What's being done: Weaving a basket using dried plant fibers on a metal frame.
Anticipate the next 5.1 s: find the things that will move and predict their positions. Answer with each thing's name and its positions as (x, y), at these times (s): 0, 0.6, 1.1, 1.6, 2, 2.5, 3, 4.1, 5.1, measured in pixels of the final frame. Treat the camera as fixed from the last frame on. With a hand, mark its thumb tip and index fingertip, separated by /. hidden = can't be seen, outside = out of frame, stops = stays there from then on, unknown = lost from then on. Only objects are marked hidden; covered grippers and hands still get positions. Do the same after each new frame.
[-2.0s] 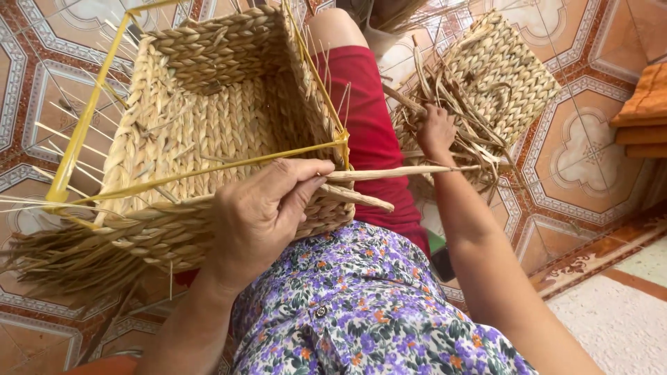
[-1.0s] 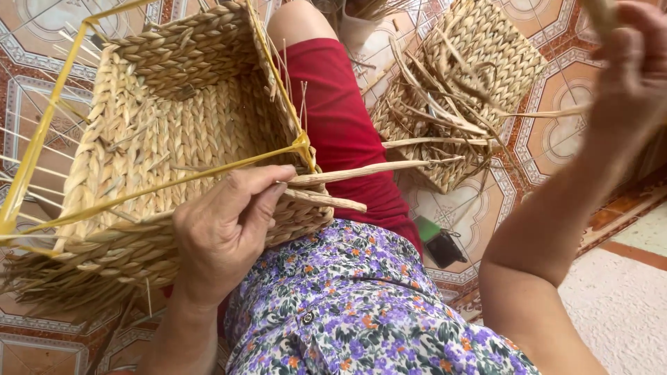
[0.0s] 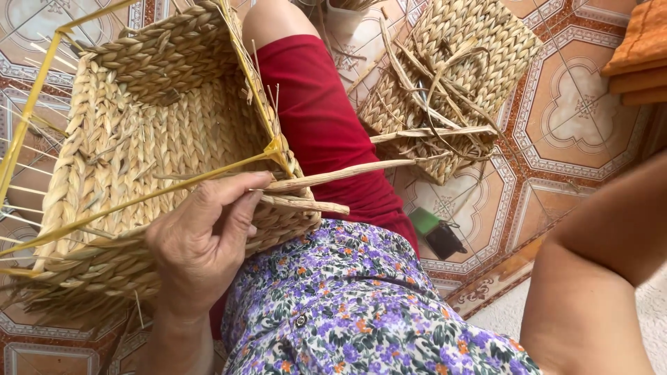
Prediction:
woven basket on yellow metal frame: (156, 151) (155, 145) (158, 151) (152, 168) (152, 168) (152, 168) (152, 168) (159, 179) (153, 184)
long pale tapered fiber strand: hidden hidden hidden (572, 83) (383, 174) (342, 133) (374, 191) (299, 225) hidden
left hand: (260, 190)/(257, 176) (256, 197)/(250, 181) (259, 200)/(257, 185) (231, 221)/(211, 190) (338, 248)/(313, 158) (128, 239)/(141, 218) (304, 243)/(293, 233) (256, 227)/(238, 235) (257, 214)/(237, 211)
right hand: (649, 31)/(645, 21) (449, 57)/(457, 52) (428, 77)/(436, 66) (630, 68)/(648, 51) (405, 165)/(388, 152) (477, 91)/(471, 84) (503, 84)/(518, 49) (306, 200)/(301, 183) (270, 205)/(266, 193)

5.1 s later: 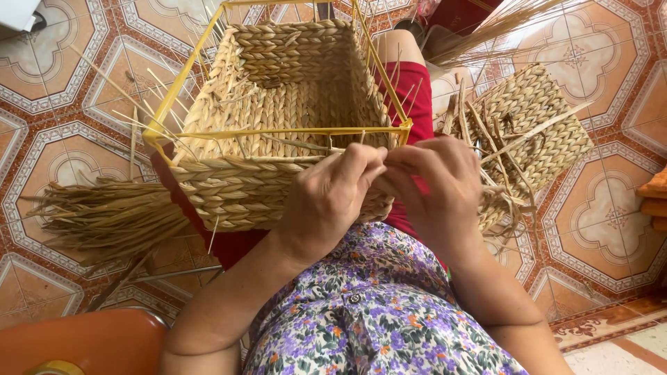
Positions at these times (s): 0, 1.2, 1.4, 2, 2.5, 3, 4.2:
woven basket on yellow metal frame: (283, 125) (287, 126) (293, 127) (299, 123) (303, 118) (291, 113) (244, 81)
long pale tapered fiber strand: hidden (420, 186) (427, 200) (420, 188) (419, 142) (436, 152) outside
left hand: (384, 169)/(377, 158) (399, 166)/(386, 169) (404, 160)/(393, 163) (219, 143)/(198, 124) (202, 157)/(158, 128) (388, 142)/(407, 123) (102, 26)/(63, 34)
right hand: (387, 170)/(396, 156) (438, 151)/(435, 143) (425, 157)/(426, 129) (445, 156)/(445, 139) (406, 156)/(423, 91) (429, 155)/(440, 147) (411, 85)/(414, 66)

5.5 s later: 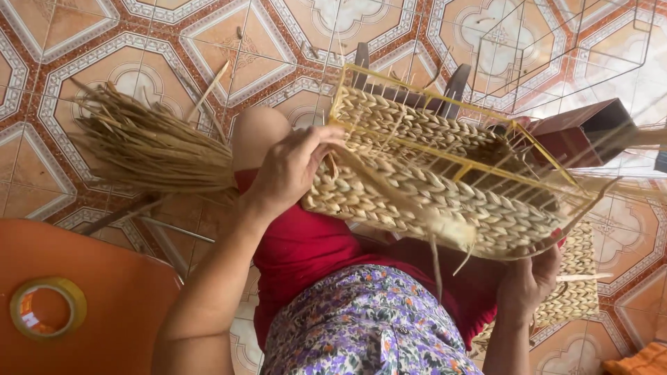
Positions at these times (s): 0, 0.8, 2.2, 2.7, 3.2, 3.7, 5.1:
woven basket on yellow metal frame: (443, 172) (443, 170) (442, 159) (442, 159) (440, 159) (443, 157) (455, 161)
long pale tapered fiber strand: (443, 224) (442, 201) (428, 164) (464, 193) (465, 193) (462, 189) (372, 141)
left hand: (335, 141)/(337, 134) (331, 128)/(333, 121) (356, 133)/(357, 121) (345, 112)/(339, 107) (348, 138)/(357, 129) (340, 138)/(346, 127) (365, 122)/(362, 119)
right hand: (522, 249)/(541, 234) (374, 154)/(366, 115) (431, 173)/(434, 168) (347, 170)/(369, 149) (364, 141)/(375, 138) (338, 162)/(347, 157) (389, 134)/(388, 128)

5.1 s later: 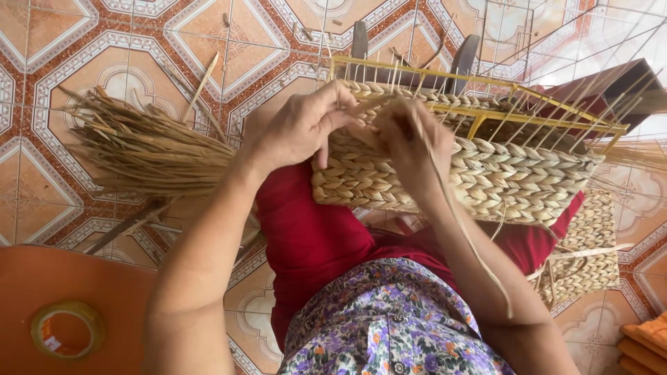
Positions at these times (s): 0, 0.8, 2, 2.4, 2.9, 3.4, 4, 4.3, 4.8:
woven basket on yellow metal frame: (453, 149) (474, 157) (420, 144) (425, 142) (429, 142) (426, 143) (428, 150) (428, 145) (430, 142)
long pale tapered fiber strand: (365, 135) (404, 173) (414, 218) (418, 220) stops
flat straight pale fiber strip: (586, 252) (586, 252) (598, 287) (603, 264) hidden hidden hidden hidden hidden
bunch of short fiber scraps: hidden hidden (539, 240) (539, 240) (564, 245) (560, 255) (570, 258) (535, 262) (571, 260)
left hand: (355, 116)/(352, 113) (357, 107)/(356, 90) (335, 109)/(325, 105) (339, 111)/(333, 106) stops
right hand: (382, 126)/(380, 120) (420, 152)/(437, 155) (600, 299)/(626, 298) (563, 280)/(567, 286) (557, 278)/(560, 277) (528, 266)/(542, 266) (556, 291)/(549, 285) (523, 296)/(530, 296) (554, 287)/(553, 284)

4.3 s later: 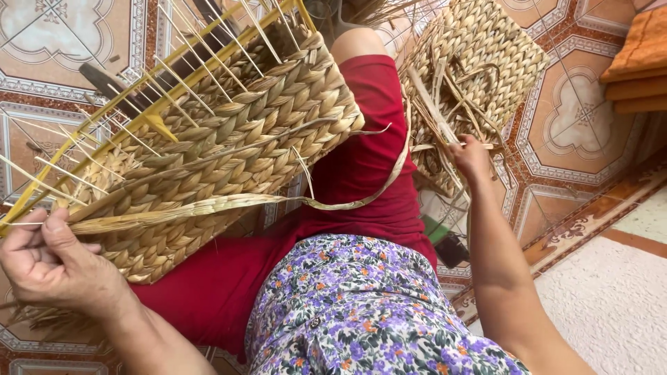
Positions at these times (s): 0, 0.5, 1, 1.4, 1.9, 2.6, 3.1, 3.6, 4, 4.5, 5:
woven basket on yellow metal frame: (198, 141) (195, 138) (198, 143) (197, 143) (194, 143) (199, 137) (199, 139) (216, 143) (183, 147) (116, 165) (120, 158)
long pale tapered fiber strand: (261, 199) (261, 200) (262, 197) (261, 200) (260, 200) (263, 198) (264, 197) (264, 202) (217, 210) (159, 183) (165, 229)
bunch of short fiber scraps: (436, 112) (447, 91) (438, 97) (511, 59) hidden hidden hidden hidden hidden hidden hidden
long tan fiber strand: hidden hidden hidden (452, 94) (452, 94) (452, 94) (459, 94) (462, 92) (440, 151) outside outside
left hand: (46, 219)/(43, 218) (45, 223)/(40, 219) (55, 219)/(52, 219) (48, 219)/(49, 219) (50, 226)/(46, 223) (51, 221)/(48, 216) (51, 220)/(47, 221) (63, 229)/(51, 226) (64, 218)/(46, 223) (57, 234)/(36, 243) (74, 224)/(53, 234)
right hand: (453, 147)/(461, 140) (459, 123)/(457, 121) (450, 124)/(449, 121) (488, 82)/(488, 74) (414, 147)/(421, 151) (412, 160)/(405, 150) (423, 78)/(416, 63) (419, 51)/(425, 49) (438, 38)/(427, 54) (79, 209)/(59, 196) (74, 212)/(67, 200)

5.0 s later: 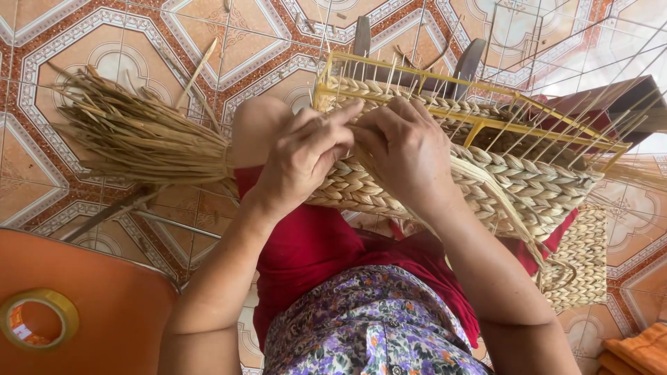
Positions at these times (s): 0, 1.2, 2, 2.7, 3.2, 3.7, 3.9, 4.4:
woven basket on yellow metal frame: (453, 151) (451, 153) (460, 157) (461, 155) (473, 166) stops
long pale tapered fiber strand: (412, 214) (452, 148) (478, 161) (514, 188) (516, 182) (500, 177) (494, 176) (416, 188)
long tan fiber strand: (490, 187) (502, 228) (458, 225) (454, 227) (440, 211) (495, 173) (544, 130) (568, 179)
left hand: (352, 143)/(346, 141) (359, 119)/(360, 117) (393, 134)/(391, 134) (382, 111)/(379, 125) (394, 128)/(385, 108) (403, 163)/(405, 149) (402, 149)/(389, 135) (404, 142)/(405, 134)
right hand: (357, 135)/(365, 124) (390, 111)/(404, 107) (500, 180)/(502, 162) unknown

